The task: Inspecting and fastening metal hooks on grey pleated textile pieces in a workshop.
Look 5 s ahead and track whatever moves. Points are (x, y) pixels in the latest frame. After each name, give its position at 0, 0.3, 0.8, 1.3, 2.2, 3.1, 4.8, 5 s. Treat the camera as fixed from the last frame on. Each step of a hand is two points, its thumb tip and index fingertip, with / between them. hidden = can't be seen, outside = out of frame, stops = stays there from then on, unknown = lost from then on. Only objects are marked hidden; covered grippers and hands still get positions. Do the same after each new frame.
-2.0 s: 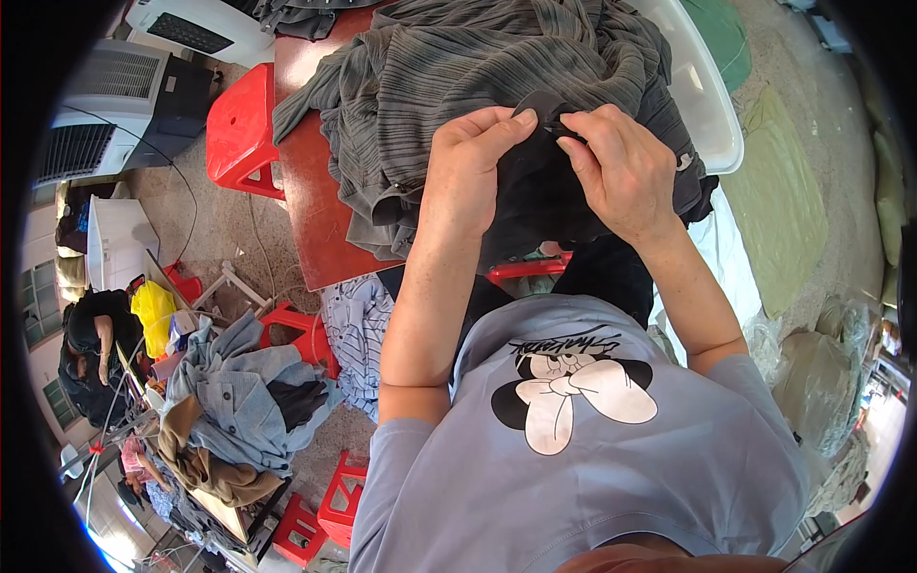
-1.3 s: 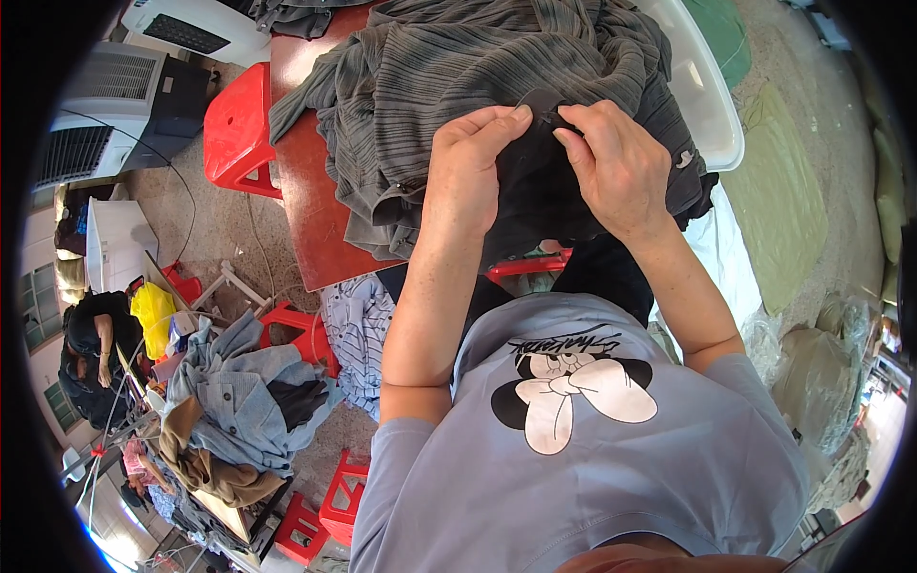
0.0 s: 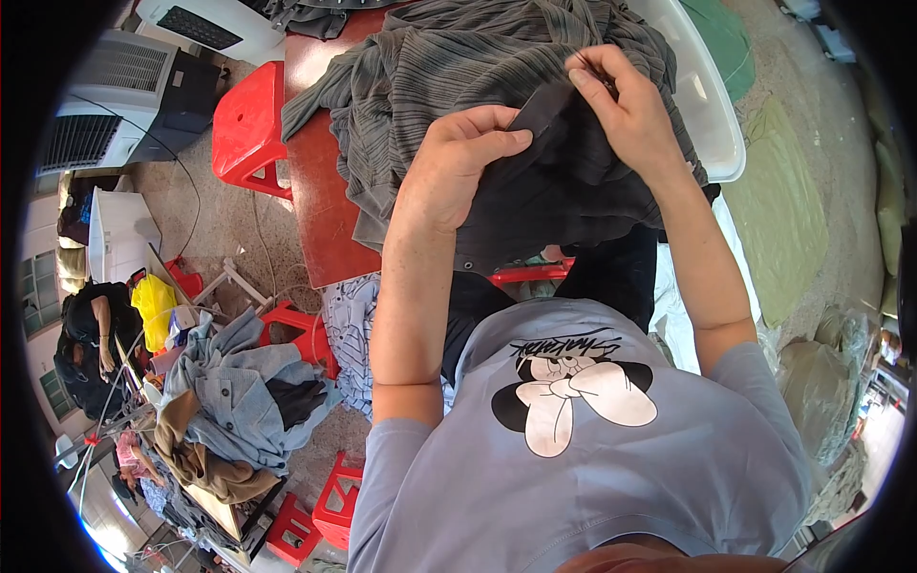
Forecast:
dark charcoal garment: (552, 182) (550, 183) (542, 185) (527, 187) stops
small black thread snips: (600, 77) (594, 113) (593, 119) (550, 142) hidden (567, 120) (549, 130) (551, 129)
left hand: (521, 134)/(536, 120) (507, 135)/(530, 116) (496, 142)/(513, 124) (507, 136)/(516, 135) (510, 128)/(523, 125) (514, 120)/(527, 117) (503, 129)/(514, 116) (504, 128)/(514, 116)
right hand: (568, 77)/(575, 71) (562, 120)/(566, 84) (556, 127)/(561, 126) (544, 153)/(555, 130) (548, 122)/(546, 109) (551, 126)/(564, 108) (541, 141)/(555, 117) (544, 138)/(558, 116)

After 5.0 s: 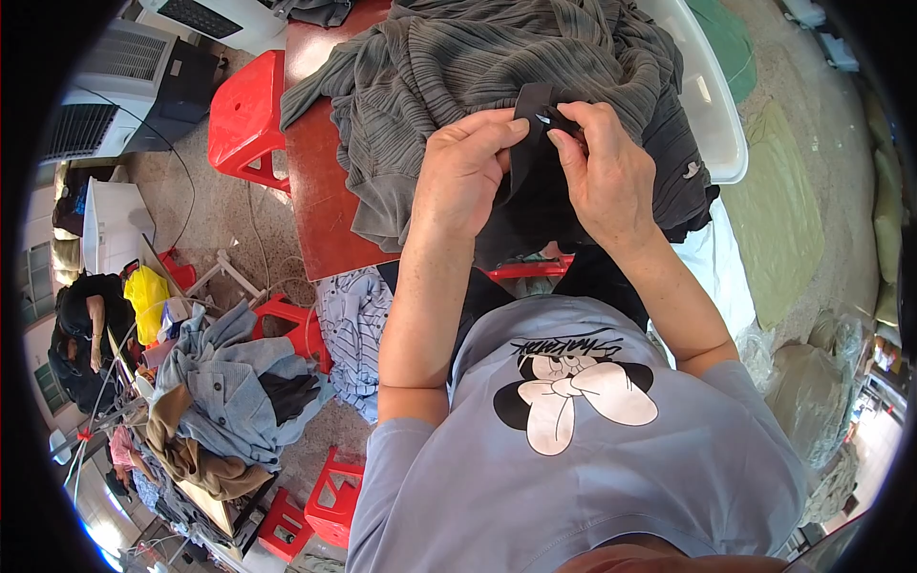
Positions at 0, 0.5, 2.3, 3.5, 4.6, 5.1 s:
small black thread snips: (560, 123) (560, 123) (552, 139) (554, 163) (561, 144) (528, 170)
left hand: (513, 120)/(523, 109) (512, 121)/(523, 108) (505, 133)/(517, 96) (501, 136)/(500, 83) (501, 134)/(502, 78) (503, 132)/(503, 77)
right hand: (552, 132)/(568, 111) (557, 132)/(568, 115) (544, 149)/(553, 130) (544, 177)/(535, 150) (535, 155)/(529, 145) (534, 154)/(527, 148)

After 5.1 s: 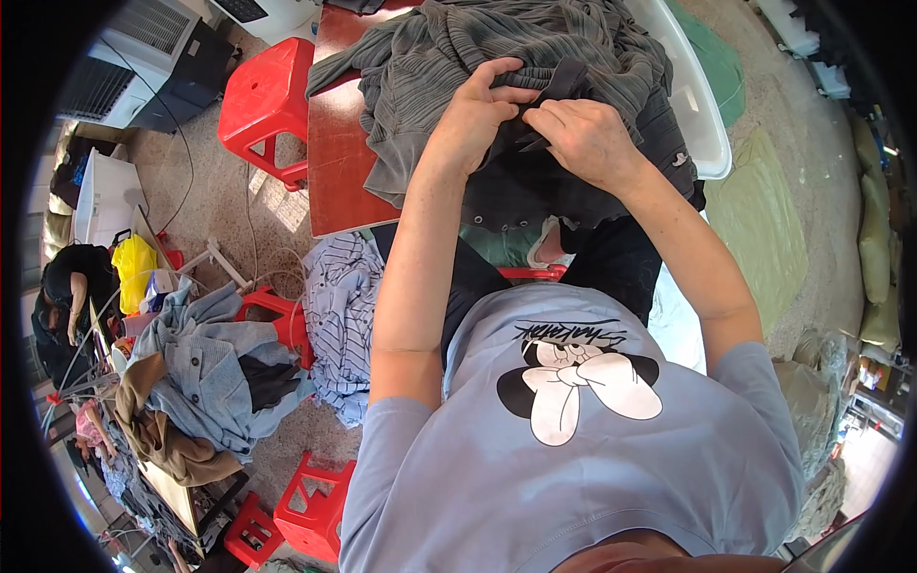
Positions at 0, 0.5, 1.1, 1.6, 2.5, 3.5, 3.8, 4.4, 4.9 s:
dark charcoal garment: (545, 172) (534, 163) (540, 161) (540, 164) (531, 165) (530, 168) (530, 169) (526, 174) (533, 171)
small black thread snips: (537, 142) (566, 144) (562, 134) (557, 129) (545, 141) (544, 144) (551, 145) (539, 148) (565, 144)
right hand: (542, 129)/(538, 121) (552, 148)/(552, 136) (561, 145)/(564, 123) (559, 138)/(560, 118) (546, 149)/(550, 137) (546, 154)/(550, 138) (544, 156)/(551, 137) (531, 148)/(533, 130) (551, 147)/(563, 125)

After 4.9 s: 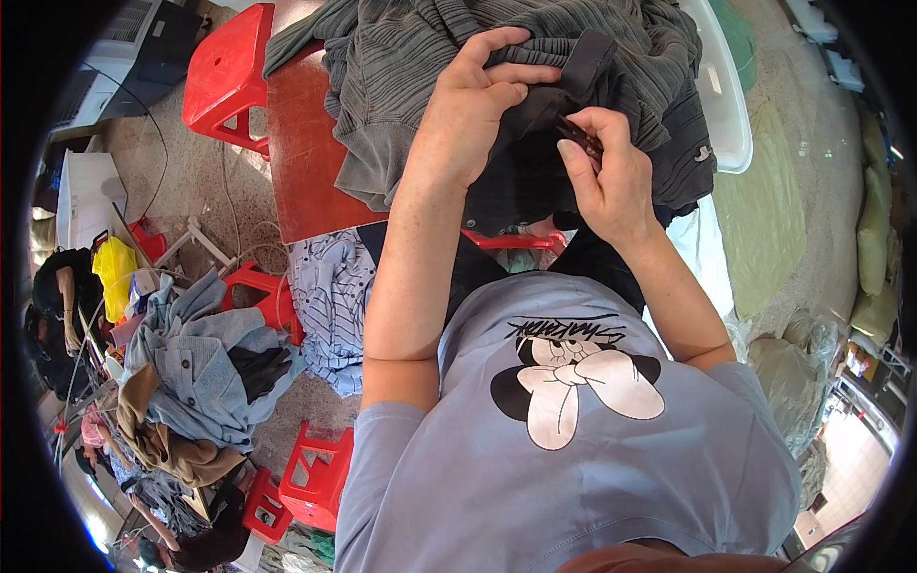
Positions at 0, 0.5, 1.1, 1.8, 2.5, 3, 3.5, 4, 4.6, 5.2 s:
small black thread snips: (579, 138) (556, 127) (561, 128) (578, 130) (585, 113) (590, 121) (605, 101) (574, 126) stops
left hand: (522, 91)/(524, 38) (525, 93)/(527, 39) (524, 93)/(528, 40) (524, 93)/(531, 39) (513, 109)/(471, 45) (514, 123)/(482, 65) (511, 122)/(477, 66) (514, 120)/(479, 66) (515, 117)/(490, 67) (504, 116)/(504, 110)
right hand: (561, 140)/(578, 112) (545, 134)/(560, 121) (546, 136)/(559, 124) (540, 143)/(553, 109) (546, 108)/(550, 108) (550, 124)/(549, 102) (572, 92)/(572, 91) (550, 130)/(565, 112) stops

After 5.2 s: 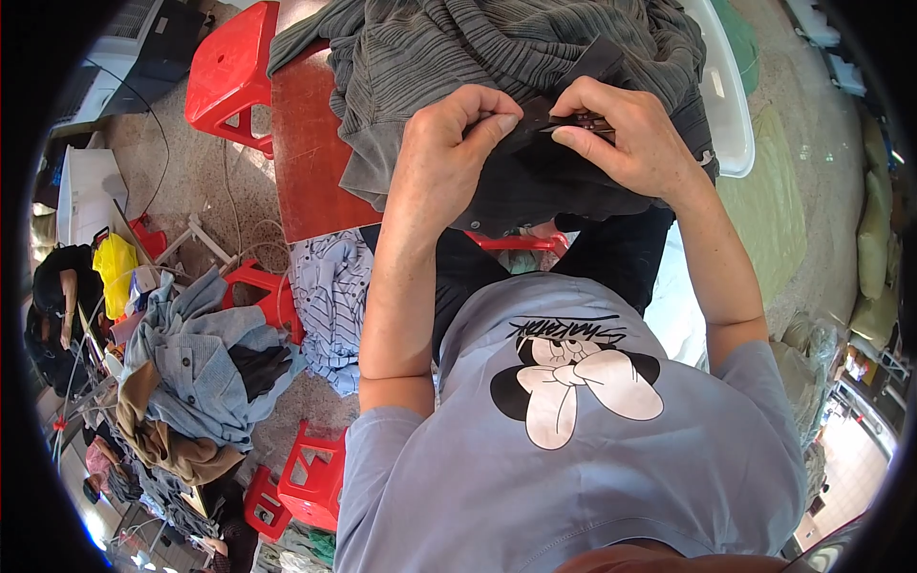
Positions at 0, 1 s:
right hand: (559, 135)/(567, 115) (549, 150)/(555, 131)

